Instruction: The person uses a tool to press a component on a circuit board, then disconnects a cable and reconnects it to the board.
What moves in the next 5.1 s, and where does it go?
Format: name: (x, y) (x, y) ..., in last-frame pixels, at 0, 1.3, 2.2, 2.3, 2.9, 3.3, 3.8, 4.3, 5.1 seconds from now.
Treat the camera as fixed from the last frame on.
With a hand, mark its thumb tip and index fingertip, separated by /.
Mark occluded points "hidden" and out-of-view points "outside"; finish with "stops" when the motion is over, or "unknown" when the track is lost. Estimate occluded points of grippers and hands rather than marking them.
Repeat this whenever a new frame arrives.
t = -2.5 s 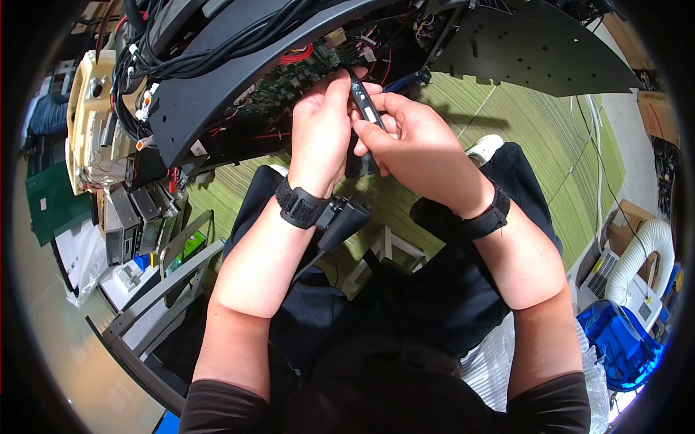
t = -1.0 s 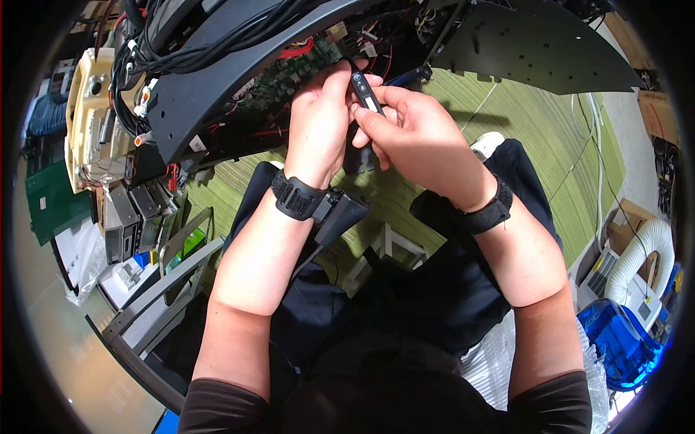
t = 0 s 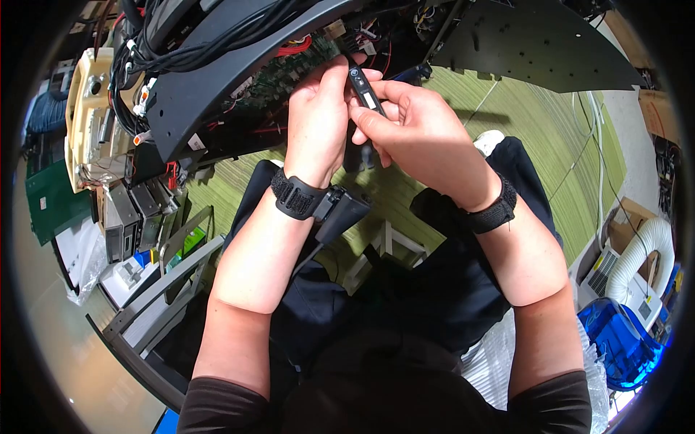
right hand: (359, 114)/(348, 106) (361, 112)/(375, 91) (367, 104)/(384, 88) (369, 103)/(384, 86) stops

